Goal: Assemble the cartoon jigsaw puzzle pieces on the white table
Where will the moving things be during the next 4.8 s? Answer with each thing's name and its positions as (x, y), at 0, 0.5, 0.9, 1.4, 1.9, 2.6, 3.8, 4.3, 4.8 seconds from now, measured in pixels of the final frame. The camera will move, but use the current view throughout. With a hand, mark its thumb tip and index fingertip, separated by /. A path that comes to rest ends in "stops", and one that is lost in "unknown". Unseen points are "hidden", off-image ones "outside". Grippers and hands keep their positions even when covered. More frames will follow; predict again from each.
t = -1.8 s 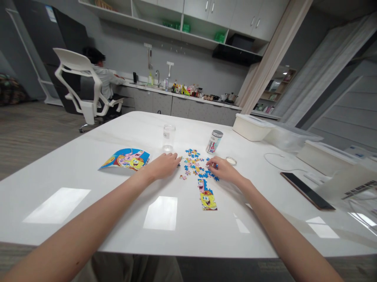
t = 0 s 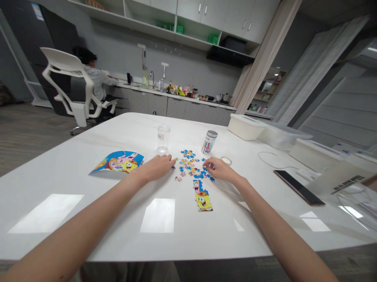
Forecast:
left hand: (169, 166)/(170, 168) (168, 165)/(170, 167) (169, 165)/(170, 167) (171, 166)/(171, 167) (174, 169)/(178, 172) (177, 170)/(184, 166) (176, 170)/(181, 167) (175, 168)/(178, 165) (174, 168)/(178, 166)
right hand: (210, 169)/(203, 168) (204, 169)/(201, 167) (204, 169)/(202, 167) (215, 162)/(211, 161) (209, 165)/(203, 164) (205, 167)/(201, 166) (216, 169)/(212, 163) (213, 168)/(211, 164) (202, 175)/(200, 170)

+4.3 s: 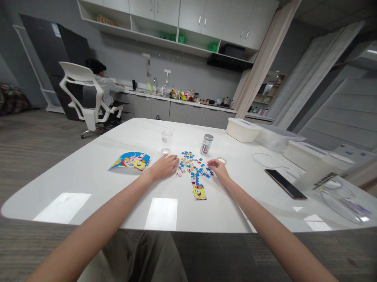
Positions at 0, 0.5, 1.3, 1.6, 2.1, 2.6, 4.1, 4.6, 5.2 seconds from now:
blue jigsaw piece: hidden hidden hidden hidden (201, 170) (200, 174) (199, 177) stops
right hand: (209, 167)/(207, 164) (200, 172)/(198, 169) (201, 171)/(200, 170) (202, 171)/(202, 171) (200, 170)/(199, 172) (200, 173)/(200, 174) (200, 177)/(200, 178) (203, 180)/(201, 179) (203, 179)/(201, 180)

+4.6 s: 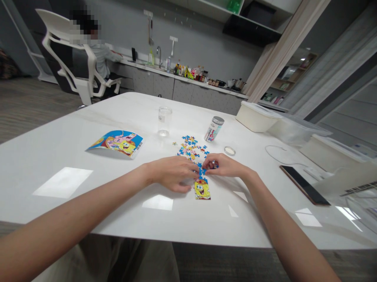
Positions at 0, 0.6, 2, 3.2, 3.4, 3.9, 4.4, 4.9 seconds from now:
left hand: (191, 188)/(198, 184) (191, 188)/(198, 183) (190, 187)/(198, 182) (171, 157)/(163, 162) (171, 157)/(163, 162) (171, 158)/(163, 162) (171, 157)/(164, 161) (166, 145)/(160, 147)
right hand: (205, 173)/(203, 171) (206, 171)/(202, 172) (222, 149)/(215, 150) (218, 153)/(211, 153) (219, 152)/(212, 154) (220, 154)/(212, 157) (211, 164)/(209, 164) (210, 162)/(208, 162)

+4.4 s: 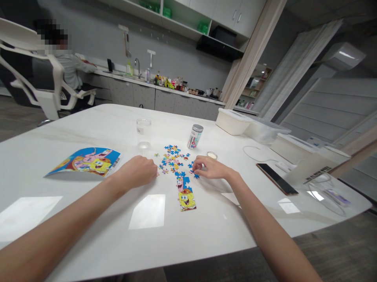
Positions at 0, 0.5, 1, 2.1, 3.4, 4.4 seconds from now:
blue jigsaw piece: hidden hidden hidden (172, 149) (180, 155) (184, 173)
left hand: (154, 171)/(147, 175) (148, 158)/(141, 161) (143, 163)/(153, 160) (172, 151)/(173, 150) (181, 157)/(177, 158) (183, 178)/(179, 180)
right hand: (196, 172)/(194, 172) (194, 170)/(192, 171) (193, 169)/(191, 170) (195, 159)/(191, 159) (194, 160)/(191, 159) (187, 176)/(185, 175)

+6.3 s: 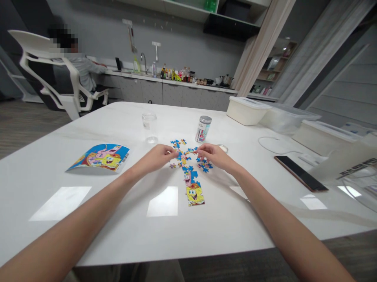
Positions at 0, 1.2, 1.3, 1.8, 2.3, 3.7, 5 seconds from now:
blue patterned jigsaw piece: (178, 152) (179, 151) (184, 156) (182, 169) (184, 172) (186, 172) (184, 175)
left hand: (180, 156)/(177, 161) (180, 152)/(175, 156) (184, 156)/(179, 160) (180, 169)/(178, 171) (179, 174)/(176, 176) (184, 174)/(184, 174) (176, 166)/(182, 166)
right hand: (197, 153)/(197, 155) (195, 154)/(192, 155) (188, 159)/(185, 158) (190, 165)/(184, 162) (192, 178)/(191, 175) (191, 181)/(190, 176) (199, 159)/(202, 161)

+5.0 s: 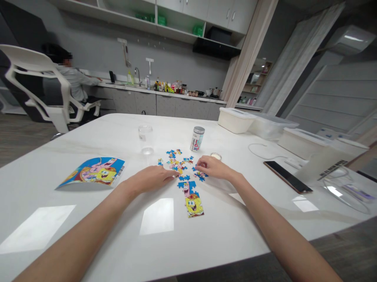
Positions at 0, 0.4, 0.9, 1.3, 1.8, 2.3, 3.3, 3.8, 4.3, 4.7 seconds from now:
left hand: (172, 177)/(178, 176) (166, 172)/(168, 169) (161, 168)/(154, 171) (159, 167)/(153, 171) (146, 166)/(149, 169) (154, 172)/(155, 176) (165, 169)/(159, 173) (173, 173)/(172, 171) (179, 175)/(180, 173) (177, 177)/(182, 172)
right hand: (195, 169)/(197, 170) (201, 167)/(201, 167) (198, 166)/(198, 164) (207, 159)/(204, 161) (203, 166)/(202, 167) (201, 167)/(200, 167) (198, 168)/(193, 168) (196, 169)/(191, 167) (187, 176)/(184, 177) (188, 175)/(184, 175)

